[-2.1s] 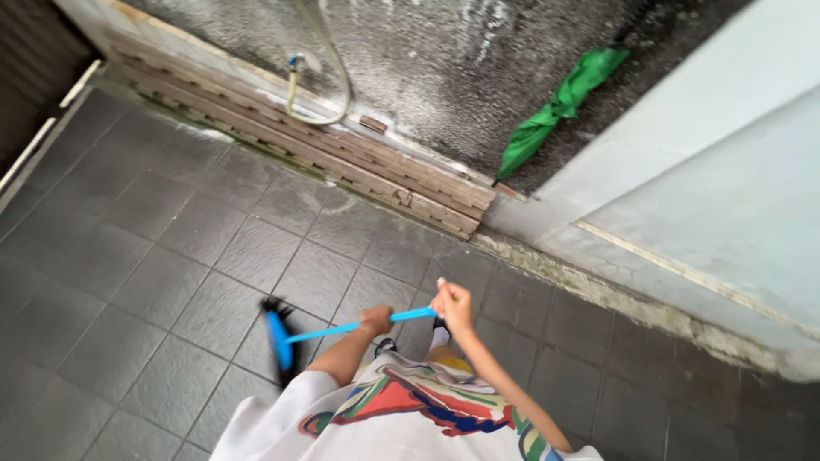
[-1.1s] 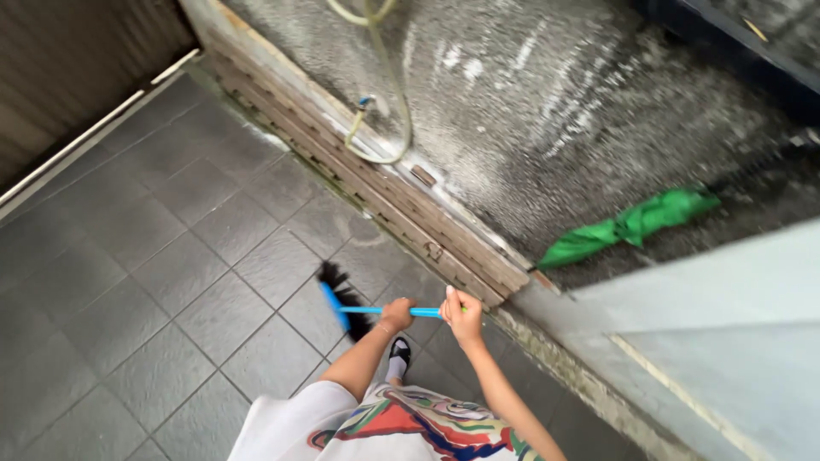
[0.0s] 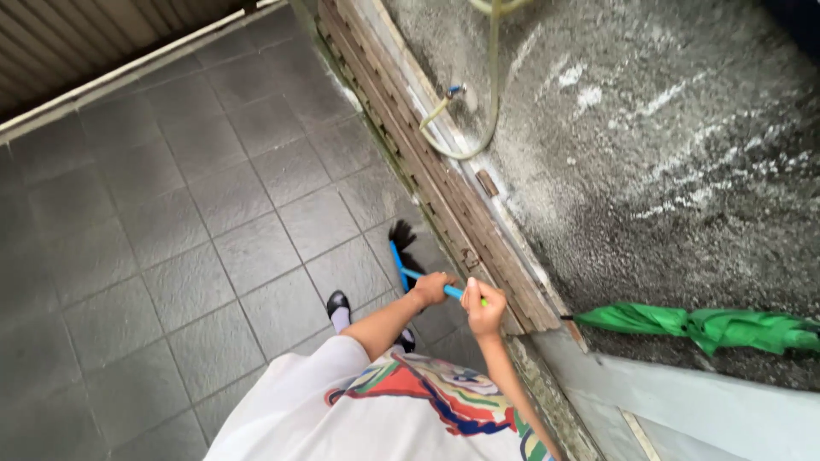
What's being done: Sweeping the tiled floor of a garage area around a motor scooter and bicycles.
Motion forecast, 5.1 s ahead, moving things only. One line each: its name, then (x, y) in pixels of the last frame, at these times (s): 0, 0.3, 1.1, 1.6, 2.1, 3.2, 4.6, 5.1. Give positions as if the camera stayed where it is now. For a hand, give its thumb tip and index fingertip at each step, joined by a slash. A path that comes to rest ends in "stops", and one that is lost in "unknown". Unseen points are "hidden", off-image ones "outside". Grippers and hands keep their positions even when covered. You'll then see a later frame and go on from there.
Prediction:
blue broom with black bristles: (413, 274) (400, 277) (286, 300) (400, 228) (331, 243) (362, 201) (327, 206) (377, 108)
left hand: (453, 294)/(459, 286) (439, 294)/(446, 286) (354, 296)/(354, 292) (435, 259)/(439, 253) (386, 242)/(389, 237) (410, 200)/(413, 196) (376, 208)/(380, 207) (425, 134)/(426, 130)
right hand: (471, 279)/(469, 303) (450, 274)/(449, 299) (416, 257)/(410, 282) (412, 245)/(419, 258) (422, 206)/(422, 228) (441, 150)/(444, 174) (424, 148)/(426, 171) (450, 90)/(450, 118)

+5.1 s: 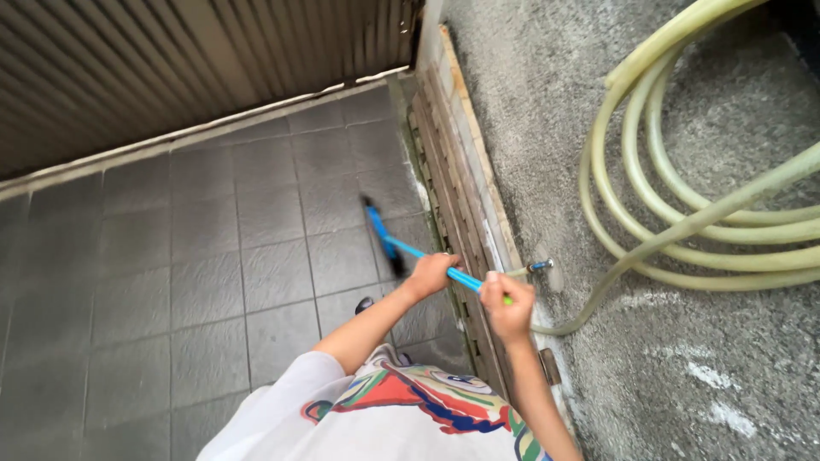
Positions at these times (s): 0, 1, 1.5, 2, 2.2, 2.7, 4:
blue broom with black bristles: (411, 251) (372, 261) (410, 276) (331, 297) (367, 268) (393, 280) (331, 335)
left hand: (459, 272)/(460, 266) (431, 272)/(437, 267) (459, 283)/(462, 277) (390, 298)/(392, 294) (431, 268)/(437, 264) (443, 281)/(446, 272) (390, 309)/(389, 303)
right hand: (496, 274)/(491, 300) (505, 250)/(499, 280) (484, 252)/(481, 276) (455, 258)/(449, 277) (496, 240)/(489, 262) (462, 253)/(464, 276) (420, 255)/(424, 279)

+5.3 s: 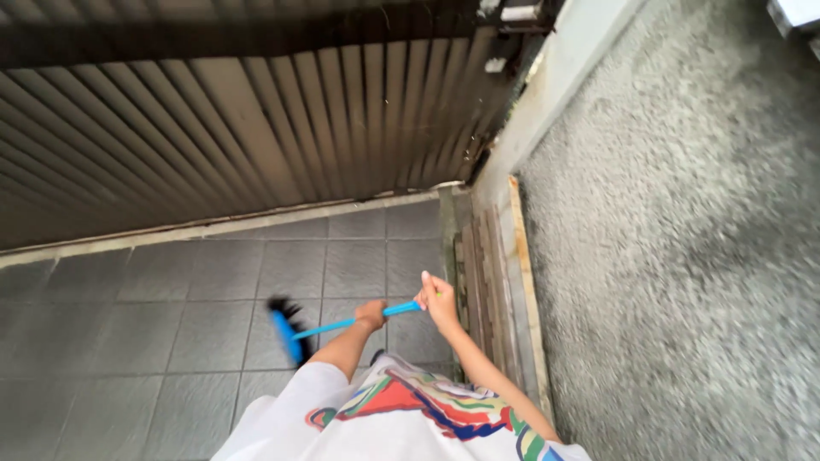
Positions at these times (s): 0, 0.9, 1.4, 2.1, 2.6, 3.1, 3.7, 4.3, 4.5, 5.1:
blue broom with black bristles: (336, 325) (411, 312) (331, 326) (376, 309) (357, 308) (427, 321) (386, 366) outside outside outside
left hand: (395, 315)/(393, 308) (463, 312)/(466, 297) (400, 321)/(401, 315) (436, 307)/(433, 301) (418, 297)/(415, 295) (478, 317)/(485, 307) (460, 364)/(462, 364) outside (399, 460)/(401, 456) outside/(437, 455)
right hand: (426, 272)/(427, 296) (483, 281)/(483, 304) (480, 287)/(469, 311) (453, 263)/(454, 287) (480, 256)/(473, 280) (497, 296)/(500, 320) (555, 408)/(540, 431) outside outside outside

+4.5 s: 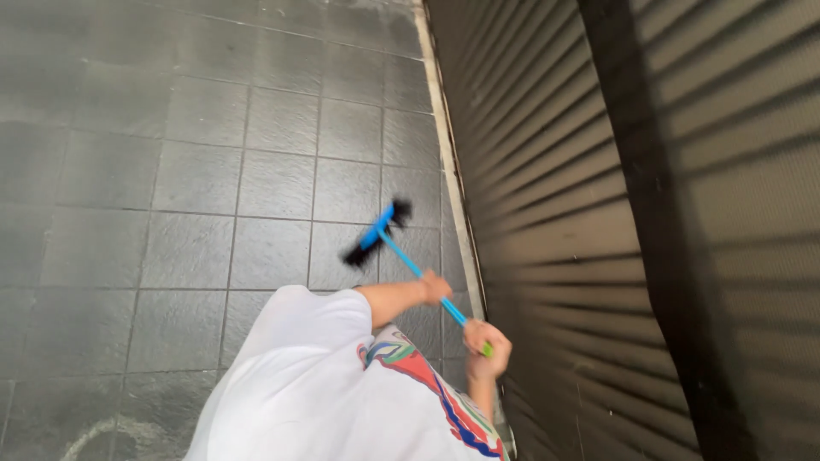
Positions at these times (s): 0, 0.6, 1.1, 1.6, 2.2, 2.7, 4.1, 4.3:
blue broom with black bristles: (410, 264) (432, 296) (382, 224) (371, 263) (271, 301) (292, 388) (248, 344) (263, 393)
left hand: (439, 303)/(440, 304) (468, 331)/(476, 330) (434, 256)/(438, 257) (421, 269)/(428, 264) (343, 267)/(345, 255) (326, 321)/(323, 309) (283, 299)/(280, 296) (289, 311)/(289, 311)
right hand: (494, 335)/(482, 349) (504, 348)/(491, 366) (511, 282)/(500, 299) (447, 259)/(449, 280) (395, 226)/(404, 249) (313, 304)/(344, 314) (305, 363)/(330, 338) (298, 352)/(335, 328)

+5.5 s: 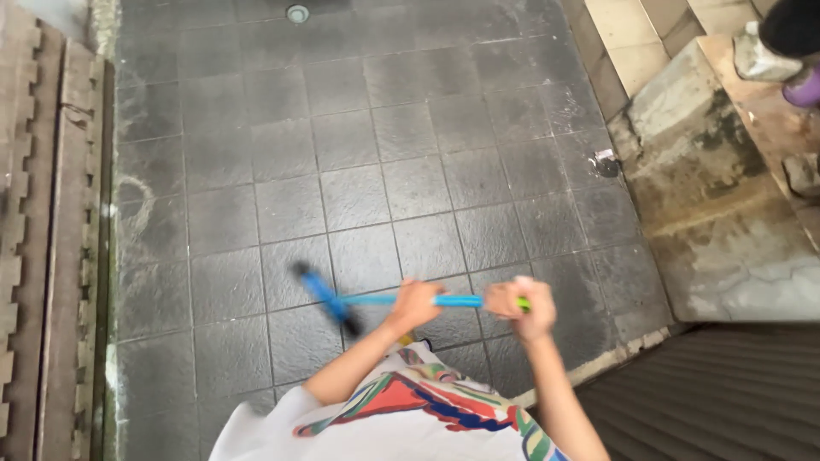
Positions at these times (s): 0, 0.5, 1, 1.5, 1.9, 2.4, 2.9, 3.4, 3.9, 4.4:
blue broom with black bristles: (377, 300) (381, 301) (431, 256) (350, 316) (420, 274) (337, 292) (362, 242) (312, 262) (355, 253) (321, 268)
left hand: (442, 303)/(444, 297) (434, 310)/(440, 297) (471, 293)/(477, 284) (405, 323)/(409, 316) (446, 304)/(447, 299) (397, 292)/(403, 285) (415, 266)/(418, 258) (374, 274)/(378, 266) (410, 273)/(412, 265) (385, 276)/(389, 269)
right hand: (530, 281)/(525, 315) (465, 300)/(463, 329) (486, 317)/(493, 340) (433, 298)/(443, 325) (418, 325)/(432, 336) (443, 255)/(451, 288) (412, 279)/(418, 299) (416, 260)/(423, 292) (407, 287)/(416, 311) (450, 269)/(454, 298)

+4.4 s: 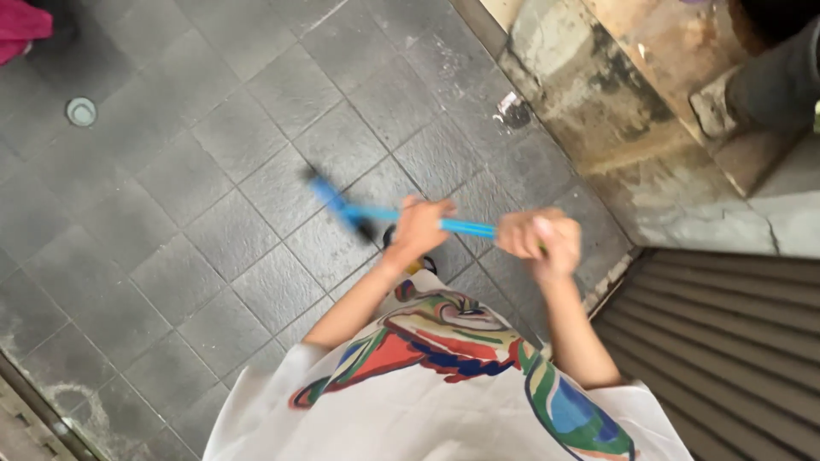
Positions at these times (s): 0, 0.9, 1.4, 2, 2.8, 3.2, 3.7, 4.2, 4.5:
blue broom with black bristles: (382, 214) (461, 211) (409, 289) (385, 306) (342, 291) (278, 258) (238, 124) outside outside
left hand: (448, 220)/(452, 213) (500, 236)/(518, 229) (477, 298)/(499, 285) (461, 289)/(479, 272) (424, 255)/(435, 240) (378, 222)/(379, 211) (358, 112)/(357, 104) outside outside
right hand: (546, 223)/(544, 256) (544, 274)/(534, 301) (547, 428)/(545, 404) (543, 335)/(534, 330) (554, 297)/(546, 306) (469, 307)/(464, 308) (435, 162)/(434, 177) outside outside

